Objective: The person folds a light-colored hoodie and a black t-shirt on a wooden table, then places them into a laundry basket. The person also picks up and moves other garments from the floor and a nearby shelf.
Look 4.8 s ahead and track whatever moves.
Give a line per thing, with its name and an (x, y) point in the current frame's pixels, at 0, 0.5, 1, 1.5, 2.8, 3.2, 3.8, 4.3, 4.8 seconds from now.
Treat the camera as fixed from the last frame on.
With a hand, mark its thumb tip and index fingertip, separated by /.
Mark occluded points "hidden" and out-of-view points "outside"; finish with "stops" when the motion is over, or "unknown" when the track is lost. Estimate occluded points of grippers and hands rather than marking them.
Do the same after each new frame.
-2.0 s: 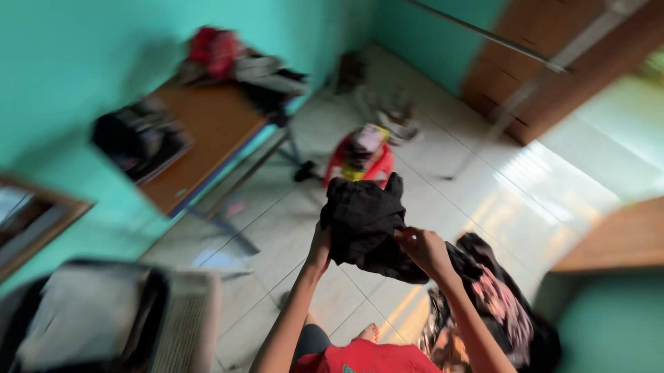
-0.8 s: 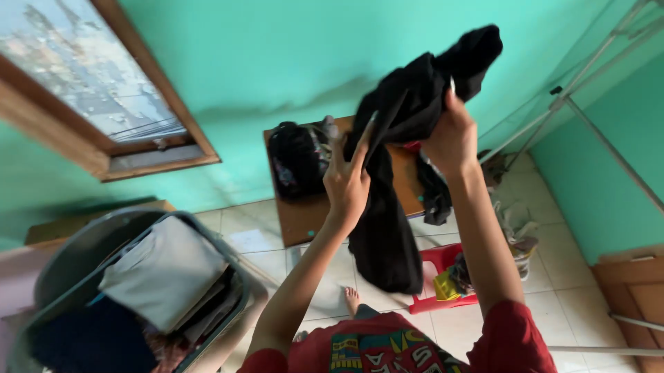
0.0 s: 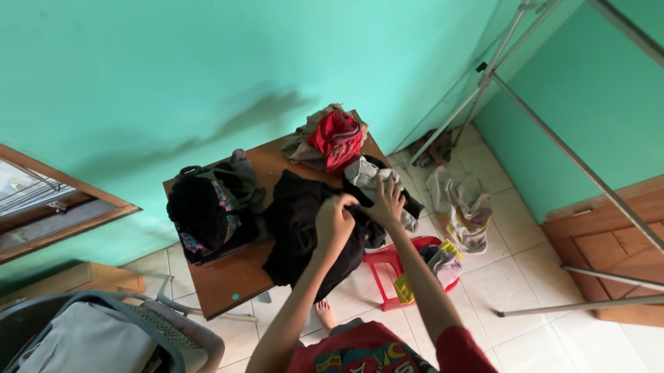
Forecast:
black t-shirt: (309, 230) (310, 233) (307, 244) (307, 244) hidden hidden hidden hidden hidden
bunch of grey and black socks: (379, 192) (379, 197) (345, 183) outside hidden hidden hidden hidden hidden
left hand: (343, 210)/(353, 200) (331, 231)/(339, 213) (296, 218)/(291, 201) outside outside unknown
right hand: (356, 206)/(380, 172) (383, 200)/(396, 180) (344, 195)/(346, 174) outside unknown

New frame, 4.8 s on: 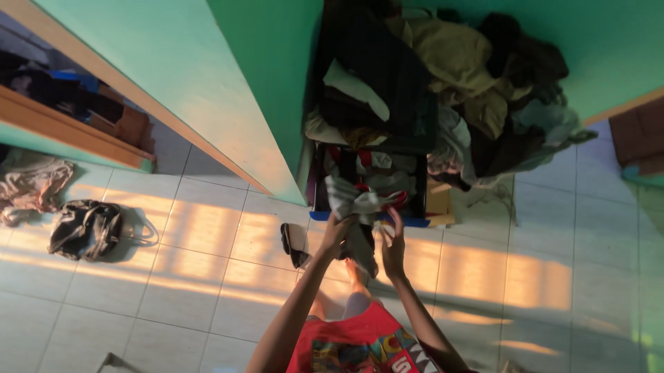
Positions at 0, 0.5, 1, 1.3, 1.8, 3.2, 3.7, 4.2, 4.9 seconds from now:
bunch of grey and black socks: (355, 216) (347, 214) (311, 246) (311, 246) (311, 246) hidden hidden hidden hidden
blue plastic drawer: (368, 192) (368, 192) (368, 192) (368, 192) (368, 192) (371, 180) (338, 181) hidden hidden
single black sock: (294, 246) (294, 246) (294, 246) (241, 326) (219, 310) hidden hidden hidden hidden
left hand: (354, 218)/(352, 209) (293, 241)/(291, 229) (230, 304)/(232, 294) (226, 313)/(228, 302) (220, 296)/(227, 287) (340, 183)/(333, 168) (222, 236)/(220, 229) outside outside
right hand: (378, 230)/(390, 214) (341, 198)/(337, 193) (347, 204)/(351, 205) (293, 228)/(291, 227) (293, 252)/(287, 254) (377, 173)/(361, 174) (251, 221)/(238, 219) (40, 295)/(28, 300) outside

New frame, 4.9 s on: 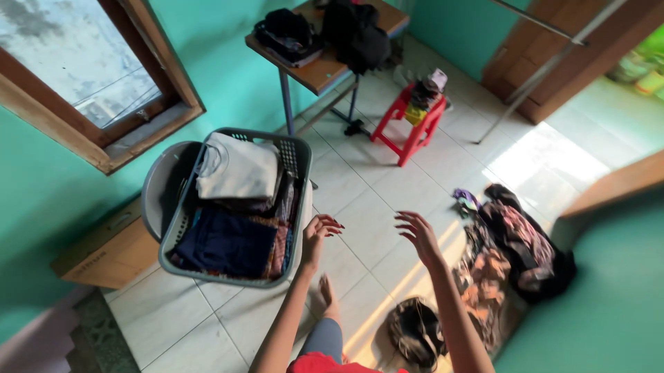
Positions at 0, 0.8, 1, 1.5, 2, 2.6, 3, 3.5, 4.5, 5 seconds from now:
stack of dark folded clothes: (287, 36) (287, 36) (286, 37) (288, 54) (323, 81) (500, 253) outside outside hidden hidden
left hand: (326, 230)/(333, 223) (279, 43)/(271, 50) (280, 32)/(262, 46) (285, 47)/(273, 62) (319, 80)/(306, 74) (491, 245)/(500, 230) outside outside unknown
right hand: (411, 217)/(401, 213) (317, 24)/(320, 24) (292, 27)/(302, 10) (291, 46)/(300, 32) (329, 81)/(344, 62) (491, 262)/(538, 287) outside outside unknown

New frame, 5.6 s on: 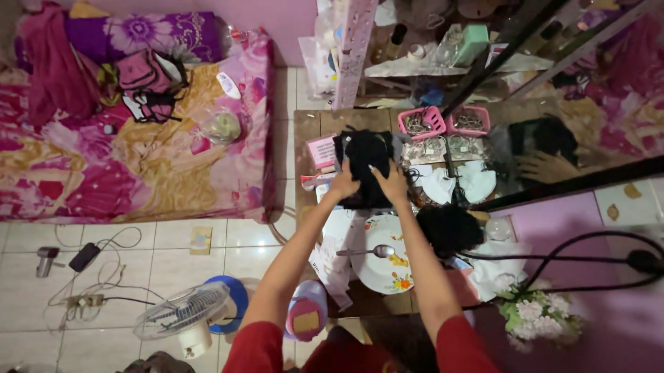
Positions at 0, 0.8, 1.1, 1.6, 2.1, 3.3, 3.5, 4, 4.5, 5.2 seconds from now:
stack of dark folded clothes: (366, 166) (305, 344) hidden hidden hidden hidden hidden hidden hidden hidden
left hand: (360, 180)/(345, 154) outside outside outside outside unknown
right hand: (374, 169)/(391, 158) outside outside outside outside unknown

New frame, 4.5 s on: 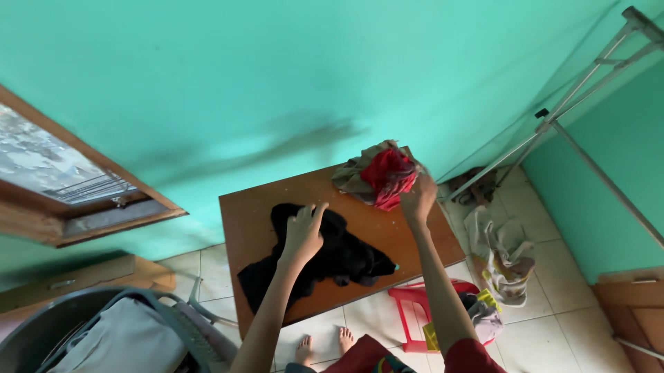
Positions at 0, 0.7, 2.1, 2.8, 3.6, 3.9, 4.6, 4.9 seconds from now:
black t-shirt: (322, 254) (303, 247) stops
red and beige clothes bundle: (382, 175) (380, 170) outside outside outside outside outside outside
left hand: (318, 231)/(324, 205) (386, 149)/(371, 149) outside outside outside outside (411, 315)/(412, 312) (371, 273)/(366, 266)
right hand: (408, 182)/(414, 163) (391, 153)/(402, 138) outside outside outside outside (448, 342)/(440, 337) (370, 281)/(384, 250)

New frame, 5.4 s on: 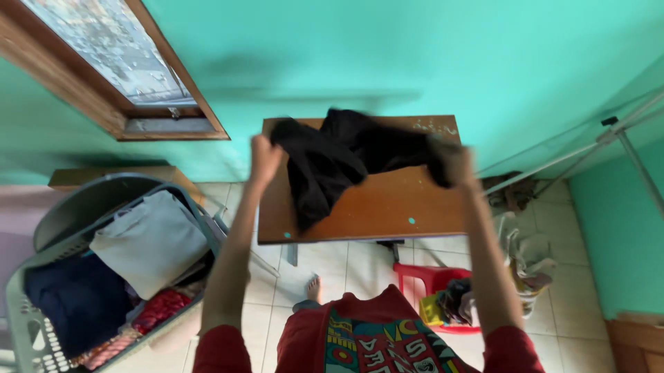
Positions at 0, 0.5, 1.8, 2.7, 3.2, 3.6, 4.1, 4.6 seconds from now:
black t-shirt: (348, 155) (349, 150) (342, 179) (403, 126) (361, 158) (346, 156) (359, 145) (369, 155)
left hand: (277, 140)/(279, 133) (260, 106)/(258, 105) (376, 169)/(381, 164) (312, 91)/(310, 86) (330, 113)/(334, 119) (301, 121)/(303, 120) (298, 108)/(291, 81) (366, 171)/(369, 156)
right hand: (428, 156)/(431, 137) (529, 122)/(526, 122) (398, 174)/(421, 157) (586, 70)/(581, 52) (360, 166)/(364, 156) (401, 130)/(398, 124) (437, 107)/(436, 105) (392, 163)/(406, 141)

